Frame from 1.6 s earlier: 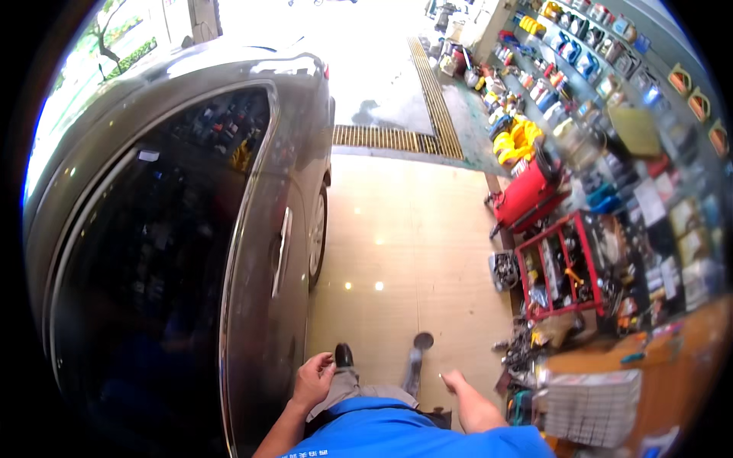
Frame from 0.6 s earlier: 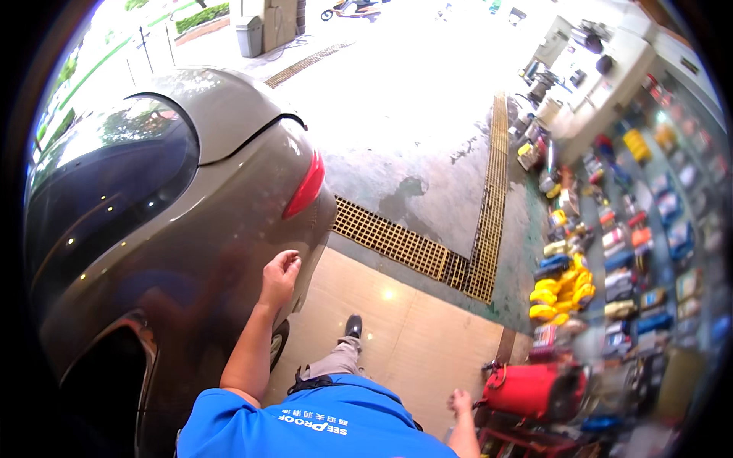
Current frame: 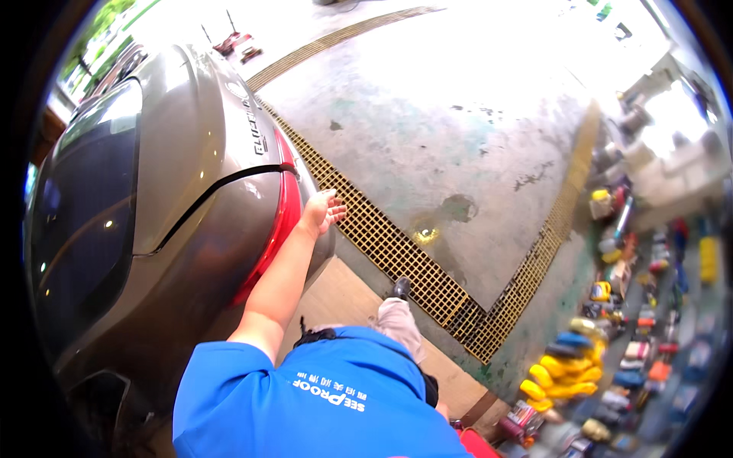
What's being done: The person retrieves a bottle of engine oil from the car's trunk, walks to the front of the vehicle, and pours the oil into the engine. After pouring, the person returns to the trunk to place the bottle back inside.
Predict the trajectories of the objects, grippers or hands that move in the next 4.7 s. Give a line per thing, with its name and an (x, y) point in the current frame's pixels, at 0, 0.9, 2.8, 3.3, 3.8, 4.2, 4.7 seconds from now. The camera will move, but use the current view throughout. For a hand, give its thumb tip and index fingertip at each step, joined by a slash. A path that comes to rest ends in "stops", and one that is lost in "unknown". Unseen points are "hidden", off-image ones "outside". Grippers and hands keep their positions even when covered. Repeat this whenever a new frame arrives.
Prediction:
grey car trunk lid: (206, 126) (215, 105) hidden hidden hidden hidden hidden
fluffy grey duster: hidden hidden (235, 185) (235, 185) (230, 179) (225, 192) (220, 164)
left hand: (332, 188)/(336, 192) (297, 198)/(303, 210) unknown
right hand: (431, 396)/(428, 400) (488, 182)/(490, 189) (315, 177)/(307, 185) (310, 164)/(307, 167) (219, 156)/(223, 159) (225, 180)/(229, 184) (234, 122)/(241, 126)

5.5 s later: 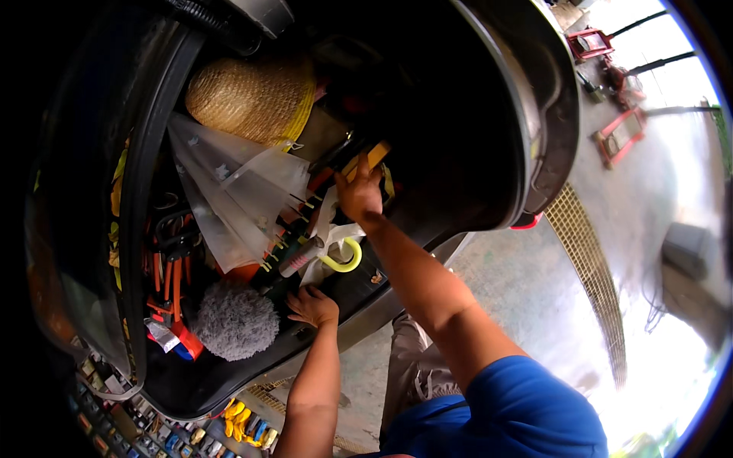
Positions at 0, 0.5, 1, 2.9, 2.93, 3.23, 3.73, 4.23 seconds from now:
grey engine oil bottle: hidden hidden (357, 55) (316, 118) (305, 127) (277, 303) (364, 403) outside
grey bottle cap: hidden hidden hidden (249, 163) (242, 182) (246, 418) (316, 413) outside
straw hat with yellow brim: (252, 100) (252, 100) (284, 110) hidden hidden (245, 119) stops
left hand: (311, 286)/(305, 287) (319, 287)/(311, 285) (322, 284)/(315, 283) (321, 282)/(316, 280) (321, 281)/(316, 280) (322, 278)/(316, 277) (333, 400)/(327, 393) outside
right hand: (337, 175)/(368, 156) (327, 185)/(343, 165) (296, 113)/(301, 110) (338, 140)/(323, 127) (340, 155)/(321, 144) (342, 375)/(348, 380) (385, 425)/(391, 408) outside

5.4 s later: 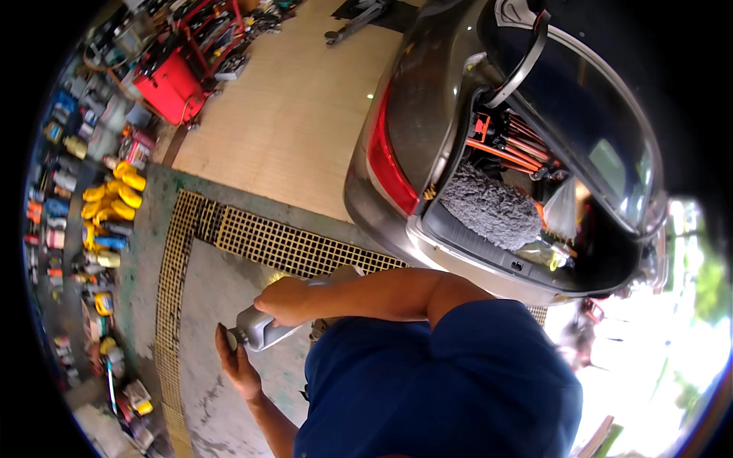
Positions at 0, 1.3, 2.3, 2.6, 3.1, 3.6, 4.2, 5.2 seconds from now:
grey engine oil bottle: (273, 322) (253, 7) outside outside outside outside outside outside
grey bottle cap: (230, 340) (240, 3) outside outside outside outside outside hidden
left hand: (239, 346)/(220, 329) (244, 5)/outside outside outside outside outside outside outside
right hand: (280, 326)/(270, 309) (259, 8)/(266, 5) outside outside outside outside outside outside

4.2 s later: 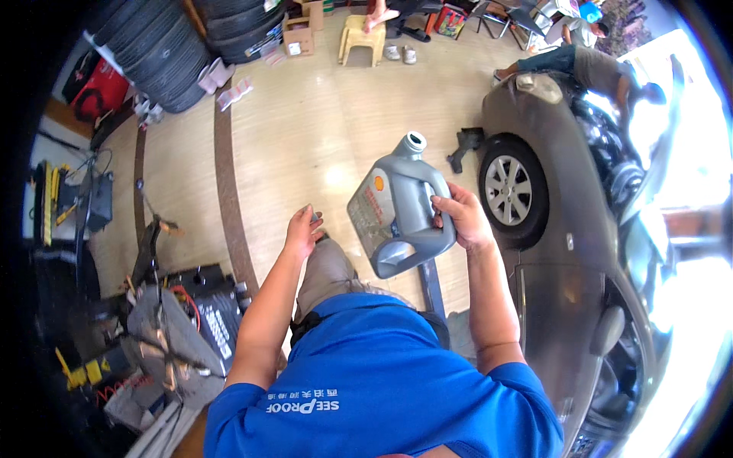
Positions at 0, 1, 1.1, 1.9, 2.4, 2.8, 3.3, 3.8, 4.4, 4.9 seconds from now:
grey engine oil bottle: (401, 211) (468, 3) (469, 1) (528, 13) (550, 18) (552, 15) (556, 12) (570, 23) (595, 54) (605, 68)
grey bottle cap: (315, 218) hidden hidden (508, 13) (519, 6) (533, 4) (551, 3) (565, 15) hidden hidden
black oil filler cap: hidden hidden hidden hidden hidden hidden hidden (610, 80) (604, 120) (605, 120)
left hand: (309, 204)/(314, 208) (427, 15)/(432, 22) (431, 11)/(435, 18) (510, 11)/(511, 14) (523, 7)/(522, 8) (542, 7)/(541, 13) (558, 7)/(558, 14) (570, 18)/(568, 23) (597, 41)/(593, 44) (608, 58)/(602, 60)
right hand: (434, 198)/(428, 190) (465, 13)/(482, 17) (469, 10)/(485, 16) (526, 15)/(539, 23) (546, 19)/(558, 26) (547, 14)/(558, 22) (546, 10)/(559, 18) (571, 52)/(570, 55) (600, 128)/(596, 132) (596, 128)/(596, 131)

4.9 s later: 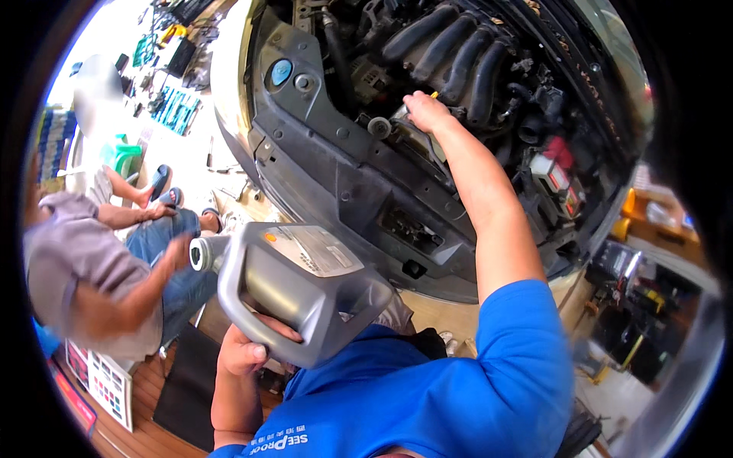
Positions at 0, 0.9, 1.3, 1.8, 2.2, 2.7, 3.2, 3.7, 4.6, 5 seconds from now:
grey engine oil bottle: (298, 291) (255, 210) (266, 204) (305, 225) (378, 210) (457, 201) (458, 198) (455, 190) stops
grey bottle cap: hidden hidden hidden hidden (342, 290) (407, 204) (397, 160) (390, 156) stops
black oil filler cap: (424, 114) (420, 109) (385, 167) (366, 189) stops
left hand: (260, 356)/(290, 334) (230, 274)/(265, 272) (239, 268)/(277, 268) (263, 276)/(302, 277) (366, 271)/(396, 274) (445, 183)/(442, 205) (421, 133)/(422, 133) (411, 132)/(423, 139) stops
right hand: (410, 114)/(410, 107) (413, 116)/(420, 108) (384, 184)/(394, 170) (358, 198)/(366, 188) (402, 264)/(390, 257) (491, 250)/(469, 234) (506, 249)/(482, 235) (510, 231)/(488, 221) (512, 224)/(490, 215) (513, 224)/(491, 215)

